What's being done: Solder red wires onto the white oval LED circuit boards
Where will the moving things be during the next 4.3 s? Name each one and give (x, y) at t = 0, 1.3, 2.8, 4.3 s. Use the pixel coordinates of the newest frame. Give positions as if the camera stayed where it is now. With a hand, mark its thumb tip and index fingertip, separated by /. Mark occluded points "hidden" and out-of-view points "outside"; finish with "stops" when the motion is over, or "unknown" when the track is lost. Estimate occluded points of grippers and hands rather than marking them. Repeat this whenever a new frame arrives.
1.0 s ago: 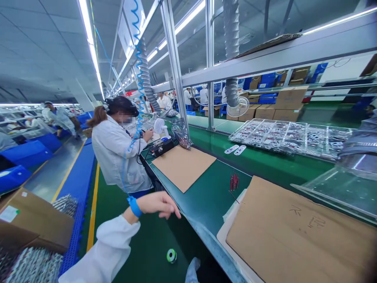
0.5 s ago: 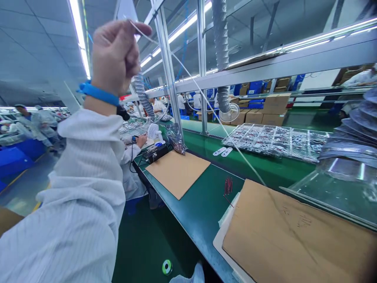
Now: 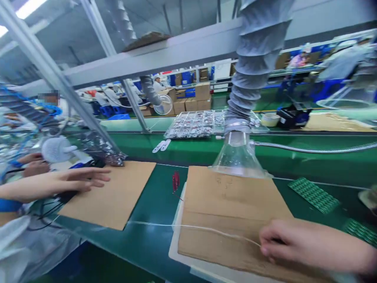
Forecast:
silver solder wire: (197, 228) (213, 208) (211, 214) (212, 215)
rubber-banded bundle of red wires: hidden outside (248, 206) (242, 199)
left hand: (95, 182)/(110, 171) (233, 198)/(228, 202) (236, 205)/(247, 202) (244, 213)/(243, 193)
right hand: (262, 249)/(273, 260) (250, 196)/(246, 201) (239, 210)/(243, 205) (241, 216)/(243, 194)

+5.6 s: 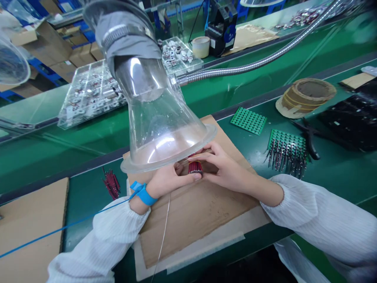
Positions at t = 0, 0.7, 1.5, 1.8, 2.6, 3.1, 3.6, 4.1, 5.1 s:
left hand: (202, 175)/(198, 156) (205, 174)/(195, 165) (197, 169)/(197, 160) (198, 170)/(197, 159) (201, 174)/(200, 166) (201, 176)/(206, 165) (201, 181)/(202, 160) (206, 182)/(195, 156) (201, 172)/(196, 152)
right hand: (198, 172)/(188, 162) (197, 176)/(186, 162) (197, 178)/(186, 160) (197, 175)/(186, 159) (199, 170)/(186, 167) (199, 171)/(187, 169) (199, 171)/(186, 170) (199, 173)/(186, 162) (203, 163)/(195, 154)

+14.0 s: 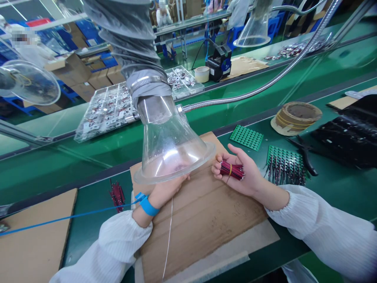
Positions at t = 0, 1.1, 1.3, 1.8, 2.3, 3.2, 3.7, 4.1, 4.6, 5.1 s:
silver solder wire: (172, 209) (172, 208) (172, 208) (172, 209) (172, 208) (175, 220) (174, 219) (173, 216) (172, 213) (173, 212)
rubber-banded bundle of red wires: (232, 170) (239, 174) (237, 174) (223, 165) (219, 163) (206, 181) (202, 177) (202, 174) (202, 168) (201, 170)
left hand: (190, 169)/(190, 168) (190, 168)/(189, 169) (191, 169)/(190, 169) (191, 169)/(190, 170) (191, 168)/(190, 170) (207, 194)/(200, 171) (202, 185)/(193, 169) (198, 179)/(192, 166) (192, 169)/(190, 170) (190, 167)/(188, 168)
right hand: (227, 145)/(222, 160) (230, 153)/(231, 165) (228, 153)/(229, 165) (224, 151)/(216, 148) (214, 171)/(211, 144) (202, 200)/(195, 164) (200, 192)/(196, 168) (203, 184)/(200, 165) (206, 173)/(202, 163) (207, 170)/(202, 164)

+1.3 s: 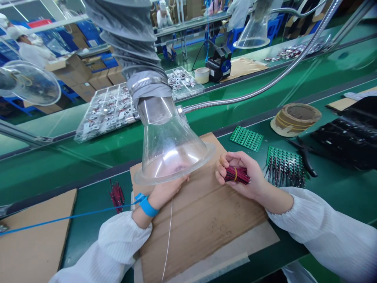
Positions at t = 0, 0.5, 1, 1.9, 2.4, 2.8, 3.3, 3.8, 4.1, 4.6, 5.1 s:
silver solder wire: (172, 209) (172, 210) (172, 209) (174, 221) (174, 220) (173, 217) stops
rubber-banded bundle of red wires: (237, 175) (223, 166) (219, 164) (206, 182) (202, 178) (202, 175) (202, 169) (200, 170) (202, 171) stops
left hand: (191, 170)/(190, 170) (191, 169)/(190, 171) (191, 169)/(190, 170) (207, 195)/(199, 171) (202, 186)/(193, 170) (198, 180)/(192, 167) (192, 170)/(190, 170) (190, 168)/(188, 169) (196, 172)/(196, 169) (198, 174)/(198, 174) (195, 173)/(195, 174)
right hand: (228, 153)/(229, 166) (224, 152)/(216, 149) (214, 172)/(211, 145) (202, 201)/(195, 165) (200, 192)/(196, 169) (203, 185)/(200, 166) (206, 174)/(202, 164) (207, 171)/(202, 165) (205, 175)/(200, 167) (200, 182)/(199, 167) (204, 175)/(199, 168)

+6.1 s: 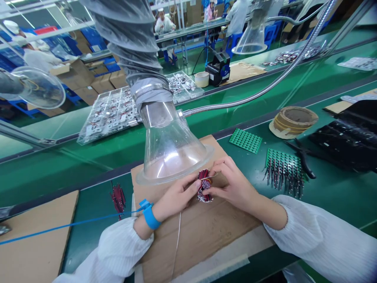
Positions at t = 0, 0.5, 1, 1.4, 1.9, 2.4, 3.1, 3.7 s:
left hand: (203, 180)/(209, 178) (203, 183)/(208, 179) (205, 184)/(209, 180) (204, 181)/(204, 175) (206, 181)/(201, 170) (203, 179)/(198, 172) (203, 178)/(200, 170) (204, 183)/(201, 174)
right hand: (201, 192)/(209, 177) (202, 197)/(204, 182) (203, 191)/(206, 182) (203, 189)/(205, 180) (202, 183)/(205, 181) (203, 178)/(204, 179) (202, 177)/(203, 178) (205, 172)/(203, 175)

